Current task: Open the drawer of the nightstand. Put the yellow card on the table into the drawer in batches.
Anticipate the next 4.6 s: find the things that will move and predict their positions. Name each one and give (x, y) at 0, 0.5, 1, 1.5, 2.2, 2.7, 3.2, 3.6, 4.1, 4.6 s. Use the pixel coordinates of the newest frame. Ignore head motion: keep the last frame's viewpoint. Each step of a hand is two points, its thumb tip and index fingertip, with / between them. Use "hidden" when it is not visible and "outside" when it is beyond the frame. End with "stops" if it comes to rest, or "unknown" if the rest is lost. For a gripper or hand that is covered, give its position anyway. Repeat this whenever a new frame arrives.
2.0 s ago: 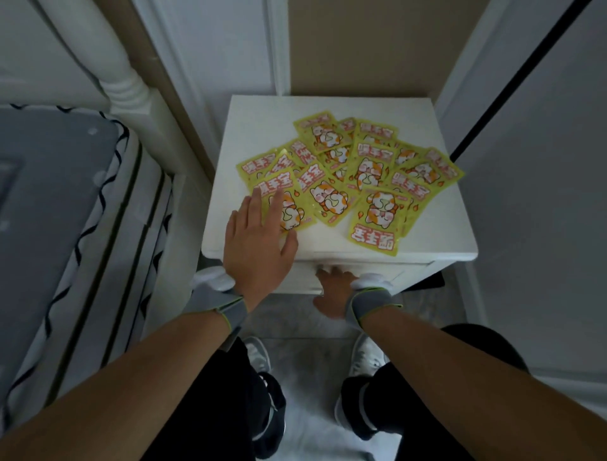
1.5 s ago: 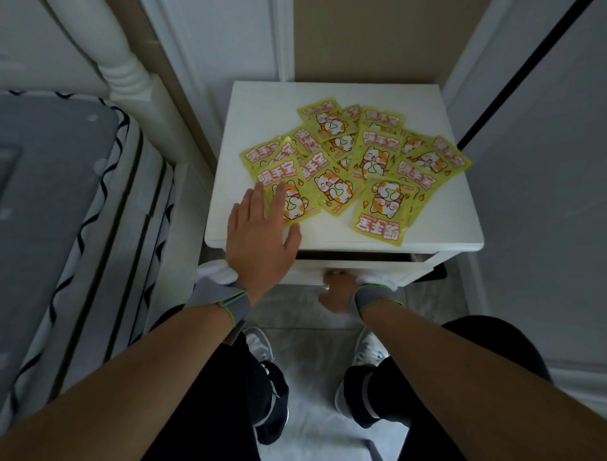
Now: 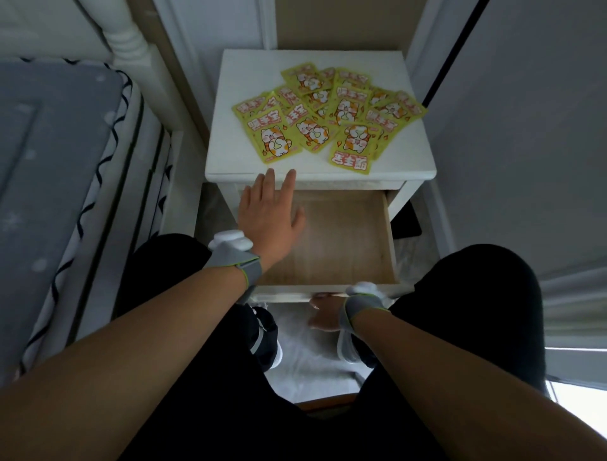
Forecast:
yellow cartoon card: (271, 136) (271, 136) (271, 136) (272, 134) (278, 175) (287, 218) (279, 226) (284, 234) (278, 222) (271, 213)
yellow cartoon card: (355, 147) (355, 147) (355, 147) (350, 149) (338, 184) (326, 223) (306, 235) (317, 242) (312, 223) (301, 213)
left hand: (300, 206)/(289, 168) (299, 217)/(288, 176) (297, 191)/(289, 148) (295, 151)/(279, 124) (270, 195)/(277, 173) (275, 224)/(283, 218) (273, 238)/(277, 234) (283, 249)/(285, 231) (285, 244)/(284, 223) (282, 236)/(275, 212)
right hand: (309, 321)/(315, 298) (311, 310)/(321, 303) (336, 187)/(341, 198) (330, 164)/(346, 142) (342, 193)/(336, 179) (332, 224)/(329, 225) (317, 228)/(313, 231) (329, 246)/(325, 233) (313, 250)/(307, 226) (299, 237)/(295, 211)

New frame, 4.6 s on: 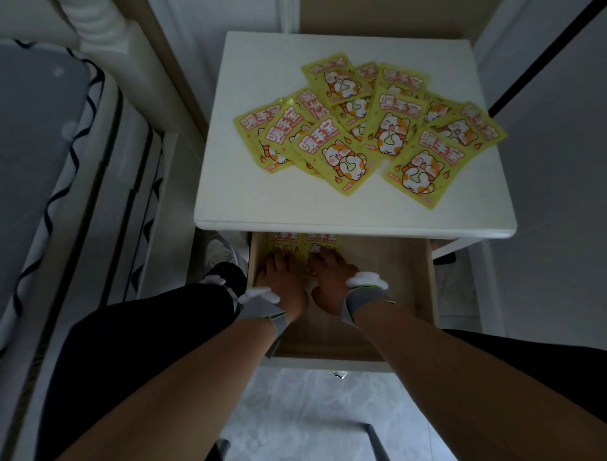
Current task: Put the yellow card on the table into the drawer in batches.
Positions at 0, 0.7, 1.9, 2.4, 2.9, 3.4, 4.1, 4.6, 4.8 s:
yellow cartoon card: (338, 155) (338, 155) (340, 195) (329, 228) (326, 291) (349, 271) (359, 257) (363, 255) (356, 260)
yellow cartoon card: (425, 167) (425, 167) (410, 190) (407, 224) (401, 289) (391, 272) (399, 259) (402, 257) (395, 260)
left hand: (295, 285)/(288, 251) (310, 303)/(300, 309) (371, 234)/(349, 189) (317, 277)/(333, 234) (315, 314)/(327, 299) (345, 286)/(353, 262) (352, 309)/(356, 269) (350, 285)/(355, 251) (337, 286)/(339, 261)
right hand: (316, 288)/(313, 250) (350, 315)/(354, 318) (388, 241)/(393, 205) (416, 264)/(407, 238) (410, 306)/(397, 287) (390, 291)/(386, 276) (378, 278)/(386, 252) (384, 286)/(387, 258) (390, 297)/(389, 283)

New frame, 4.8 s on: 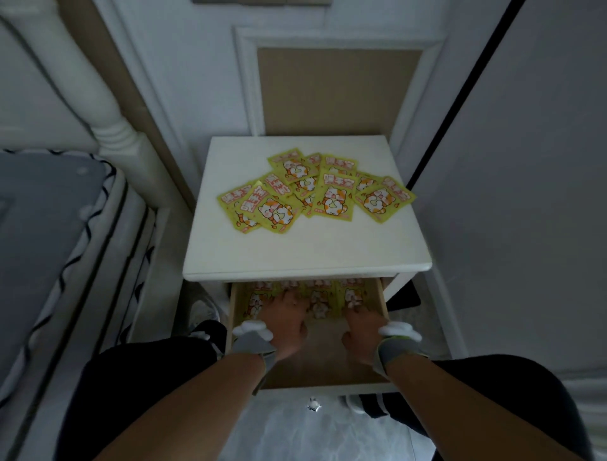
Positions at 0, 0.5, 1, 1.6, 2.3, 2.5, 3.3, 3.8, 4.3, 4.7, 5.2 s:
yellow cartoon card: (239, 208) (239, 208) (239, 208) (247, 251) (278, 316) (274, 332) hidden hidden hidden (254, 350) (254, 350)
yellow cartoon card: (271, 207) (271, 207) (269, 206) (303, 248) (316, 311) (321, 323) (299, 350) (295, 350) stops
yellow cartoon card: (275, 185) (275, 185) (275, 185) (275, 185) (275, 185) (275, 185) (275, 185) (275, 185) (275, 185) (275, 185) (259, 190)
left hand: (302, 322)/(304, 301) (262, 244)/(265, 236) (241, 213)/(236, 197) (256, 262)/(242, 237) (245, 340)/(266, 306) (252, 339)/(267, 313) unknown
right hand: (347, 328)/(347, 317) (309, 251)/(312, 248) (276, 232)/(272, 208) (285, 288)/(301, 245) (337, 335)/(330, 319) (330, 332)/(321, 321) (295, 364)/(300, 340) (293, 367)/(294, 345) (305, 350)/(307, 341) (326, 292)/(336, 306) (346, 222)/(356, 198)

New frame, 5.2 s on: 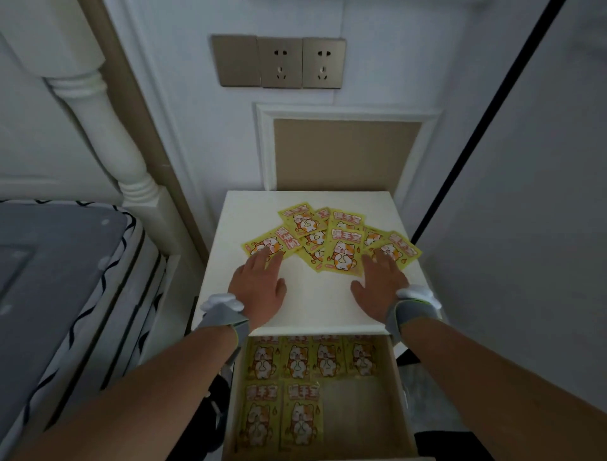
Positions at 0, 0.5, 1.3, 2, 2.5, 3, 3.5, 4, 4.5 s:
yellow cartoon card: (271, 245) (269, 269) (285, 323) (315, 393) (328, 408) (332, 409) stops
yellow cartoon card: (394, 252) (390, 266) (359, 323) (369, 385) (368, 396) (367, 407) stops
left hand: (281, 280)/(277, 253) (286, 291)/(269, 272) (267, 348)/(280, 323) (306, 415)/(312, 384) (338, 421)/(323, 399) (335, 419)/(329, 393) (315, 387)/(304, 401) (319, 283)/(319, 270) (358, 276)/(350, 251)
right hand: (355, 279)/(365, 254) (356, 289)/(373, 270) (368, 353)/(357, 321) (373, 398)/(361, 387) unknown

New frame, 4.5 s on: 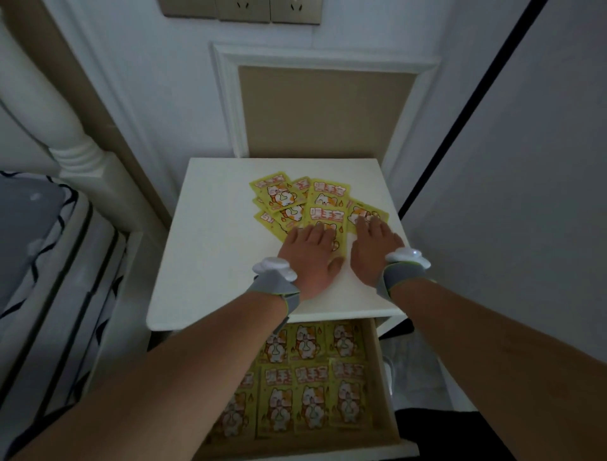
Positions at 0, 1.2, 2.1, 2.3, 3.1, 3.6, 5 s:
yellow cartoon card: (325, 231) (250, 380) (236, 349) stops
yellow cartoon card: (366, 218) (320, 331) (276, 343) stops
yellow cartoon card: (277, 192) (277, 192) (277, 192) (277, 192) (277, 192) (275, 189) (231, 309)
yellow cartoon card: (328, 195) (328, 195) (328, 195) (328, 195) (328, 195) (334, 202) (360, 314)
left hand: (340, 256)/(331, 227) (244, 404)/(261, 372) (247, 368)/(247, 339) (247, 373)/(245, 341) (266, 309)/(274, 299) (298, 222)/(290, 195) (214, 355)/(227, 318)
right hand: (356, 241)/(363, 218) (340, 364)/(331, 347) (284, 380)/(277, 349) (285, 385)/(278, 351) (317, 310)/(325, 320) (318, 235)/(322, 213) (363, 330)/(354, 297)

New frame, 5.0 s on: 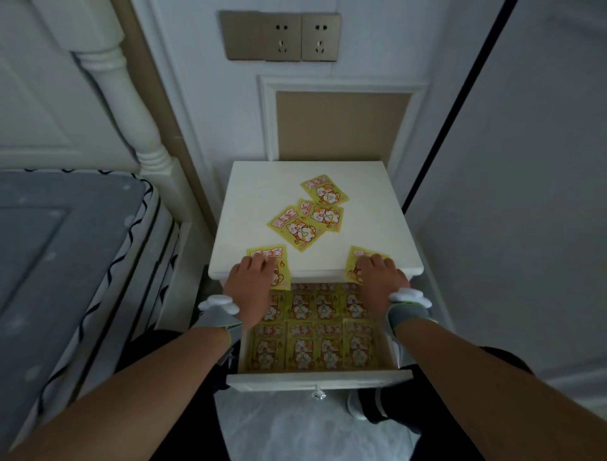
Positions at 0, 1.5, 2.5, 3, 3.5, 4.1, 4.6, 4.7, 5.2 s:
yellow cartoon card: (269, 267) (327, 301) (325, 301) (325, 301) (325, 301) (325, 301) (325, 301) (325, 301) hidden
yellow cartoon card: (366, 265) (358, 300) (354, 301) (354, 301) (354, 301) (354, 301) (354, 301) (354, 301) hidden
yellow cartoon card: (297, 228) (297, 228) (293, 222) (290, 236) (280, 264) (276, 331) (272, 336) (271, 337) (266, 342)
yellow cartoon card: (321, 215) (321, 215) (317, 211) (320, 221) (319, 257) (314, 326) (298, 340) stops
left hand: (258, 295)/(267, 270) (329, 329)/(323, 311) (309, 235)/(297, 217) (302, 250)/(295, 236) (275, 284)/(283, 259) (260, 327)/(273, 312) unknown
right hand: (369, 280)/(362, 258) (348, 322)/(351, 303) (328, 234)/(322, 212) (316, 239)/(327, 227) (326, 281)/(325, 249) (327, 335)/(322, 326) (299, 357)/(303, 341) (302, 355)/(304, 341) (320, 302)/(331, 310)

